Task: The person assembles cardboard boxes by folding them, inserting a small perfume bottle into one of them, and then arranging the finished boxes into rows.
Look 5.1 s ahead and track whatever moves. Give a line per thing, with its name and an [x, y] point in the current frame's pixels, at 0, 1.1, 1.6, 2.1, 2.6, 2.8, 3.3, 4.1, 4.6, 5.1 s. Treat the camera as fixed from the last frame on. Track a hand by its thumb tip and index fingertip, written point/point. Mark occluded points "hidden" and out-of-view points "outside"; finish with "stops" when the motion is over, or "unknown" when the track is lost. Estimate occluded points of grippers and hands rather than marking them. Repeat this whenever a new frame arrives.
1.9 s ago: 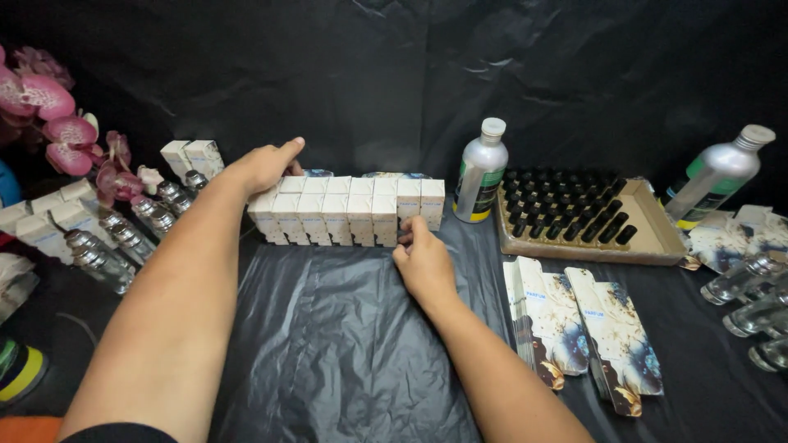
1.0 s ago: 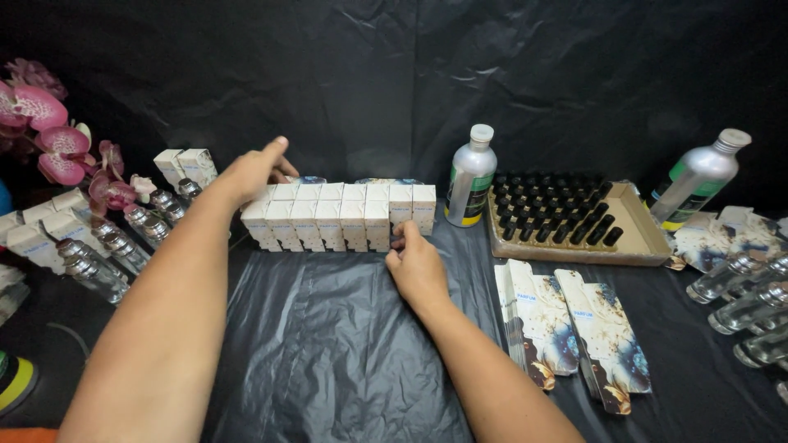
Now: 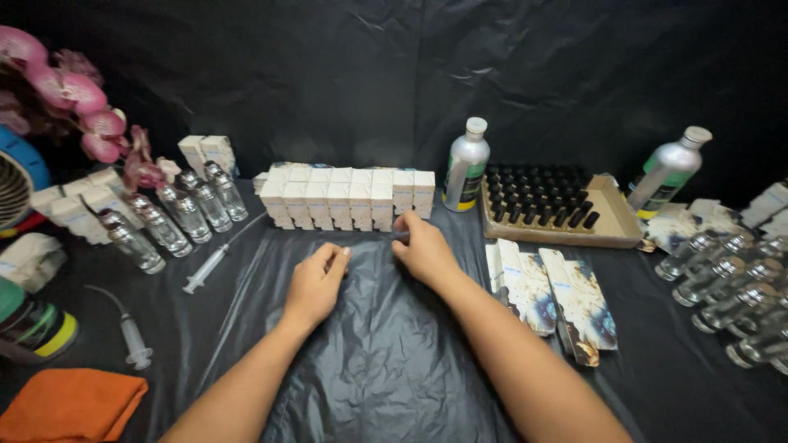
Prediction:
printed cardboard perfume box: [579, 302] [579, 302] [589, 279] [406, 254] [390, 255] [403, 271] [390, 268] [402, 268] [389, 285] [390, 260]
left hand: [346, 249]/[348, 260] [357, 264]/[354, 272] [352, 260]/[351, 272] [391, 269]/[398, 260] [390, 264]/[380, 231] [421, 309]/[398, 243] [399, 288]/[389, 262] [403, 293]/[403, 290] [397, 281]/[396, 273] [396, 284]/[393, 281]
right hand: [397, 244]/[399, 229] [566, 286]/[589, 248] [590, 254]/[596, 246] [416, 230]/[420, 224] [396, 241]/[401, 232] [398, 244]/[402, 241] [381, 265]/[394, 235] [395, 246]/[399, 236] [385, 264]/[388, 252] [378, 281]/[385, 257]

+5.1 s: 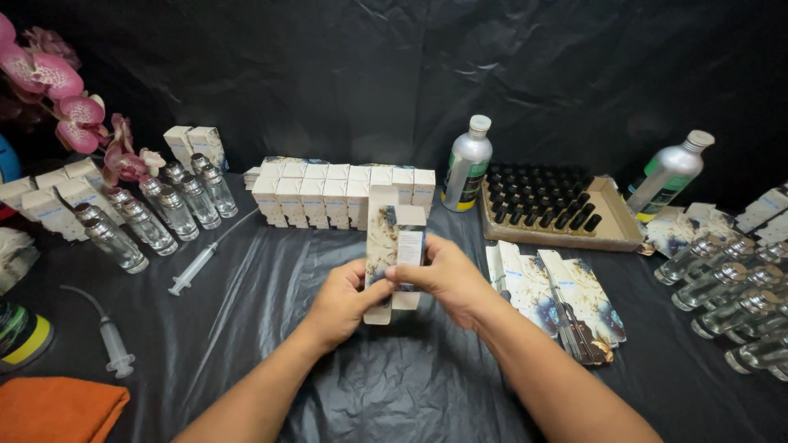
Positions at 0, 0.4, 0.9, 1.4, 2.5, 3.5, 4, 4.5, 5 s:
printed cardboard perfume box: [395, 252] [400, 256] [400, 256] [397, 244] [403, 243] [403, 275] [395, 272] [392, 279] [399, 288]
left hand: [400, 276]/[397, 274] [402, 283]/[401, 278] [403, 282]/[403, 277] [379, 262]/[365, 238] [385, 266]/[391, 286] [382, 267]/[378, 274] [386, 265]/[376, 230] [383, 274]/[380, 226] [393, 285]/[397, 254]
right hand: [383, 273]/[389, 249] [389, 253]/[401, 225] [390, 264]/[397, 230] [417, 233]/[425, 208] [382, 278]/[385, 265] [405, 233]/[407, 220] [405, 236]/[407, 214] [397, 249]/[388, 239] [418, 227]/[408, 213]

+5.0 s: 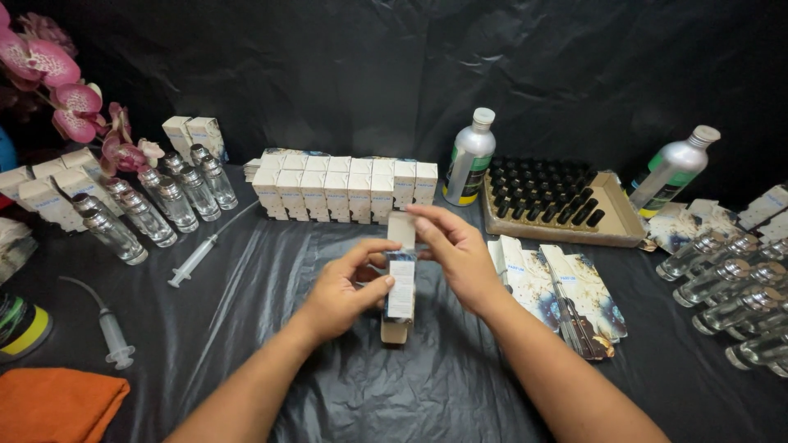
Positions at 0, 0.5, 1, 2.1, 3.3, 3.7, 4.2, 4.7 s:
printed cardboard perfume box: [400, 283] [412, 307] [404, 299] [408, 308] [404, 305] [403, 297] [398, 295] [389, 296]
left hand: [394, 280]/[398, 249] [404, 302]/[413, 268] [397, 292]/[404, 260] [399, 303]/[410, 269] [397, 298]/[410, 266] [394, 292]/[395, 252] [391, 284]/[392, 248] [381, 277]/[376, 240]
right hand: [420, 222]/[410, 207] [401, 240]/[406, 233] [409, 236]/[402, 226] [405, 240]/[404, 229] [411, 243]/[402, 232] [416, 244]/[400, 233] [410, 246]/[394, 240] [402, 261]/[389, 245]

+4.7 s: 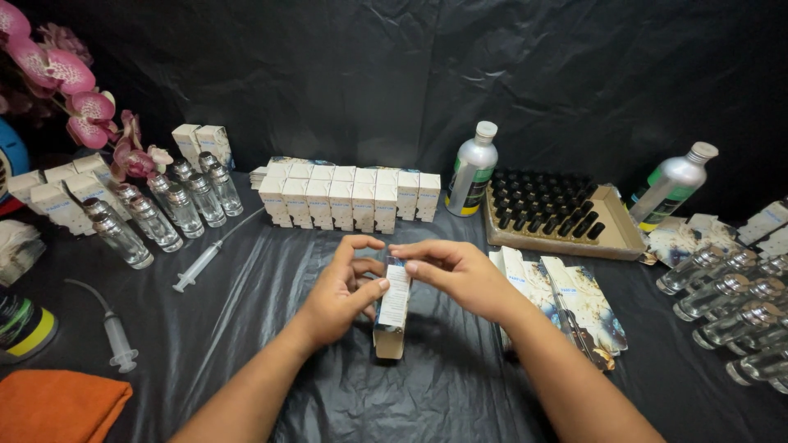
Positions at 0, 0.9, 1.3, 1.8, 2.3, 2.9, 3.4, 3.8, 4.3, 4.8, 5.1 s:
printed cardboard perfume box: [393, 302] [406, 252] [407, 266] [402, 276] [406, 297] stops
left hand: [385, 282]/[380, 246] [373, 267]/[361, 237] [398, 290]/[389, 233] [398, 296]/[396, 240] [402, 311]/[400, 264] stops
right hand: [406, 267]/[393, 251] [411, 255]/[446, 184] [400, 264]/[437, 205] [404, 258]/[402, 248] [412, 240]/[405, 235] [418, 246]/[408, 233] [420, 246]/[410, 234] [410, 247]/[408, 234] [413, 247]/[409, 235] [413, 249]/[407, 235] [421, 248]/[409, 232]

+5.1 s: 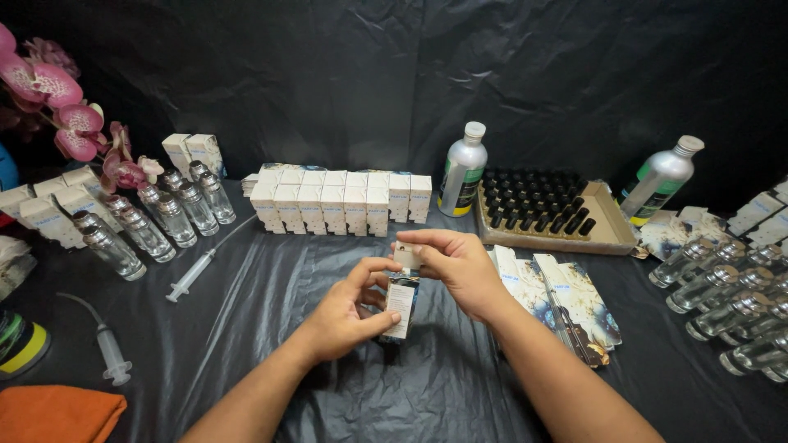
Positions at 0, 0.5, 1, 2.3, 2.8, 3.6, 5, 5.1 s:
printed cardboard perfume box: [399, 304] [395, 296] [391, 295] [395, 279] [390, 272] [386, 264] [372, 265] [374, 267]
small perfume bottle with black cap: hidden hidden hidden [584, 182] [578, 183] [460, 178] hidden hidden
left hand: [397, 316]/[397, 269] [392, 309]/[393, 260] [388, 318]/[393, 258] [388, 301]/[384, 245] [382, 296]/[380, 241] [378, 282]/[368, 225] [375, 278]/[371, 234] [375, 281]/[371, 237]
right hand: [412, 249]/[400, 234] [406, 251]/[403, 217] [387, 280]/[387, 236] [586, 174]/[582, 166] [576, 181]/[577, 174] [481, 158]/[481, 139] [373, 258]/[387, 215] [375, 257]/[393, 197]

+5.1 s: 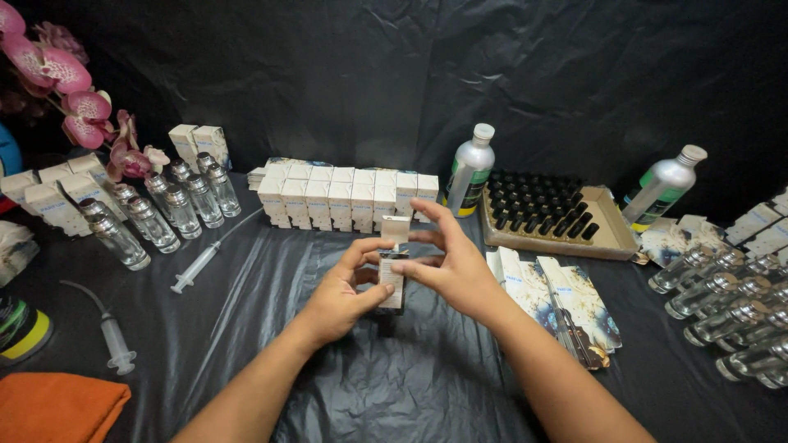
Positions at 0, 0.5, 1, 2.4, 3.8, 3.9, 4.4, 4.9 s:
printed cardboard perfume box: [392, 276] [391, 280] [392, 278] [395, 242] [410, 211] stops
left hand: [391, 289]/[388, 244] [388, 288]/[375, 241] [392, 288]/[377, 240] [368, 258]/[351, 220] [365, 258]/[358, 234] stops
right hand: [395, 265]/[413, 205] [405, 244]/[396, 236] [394, 267]/[390, 243] [395, 266]/[404, 231] [412, 234]/[418, 223] stops

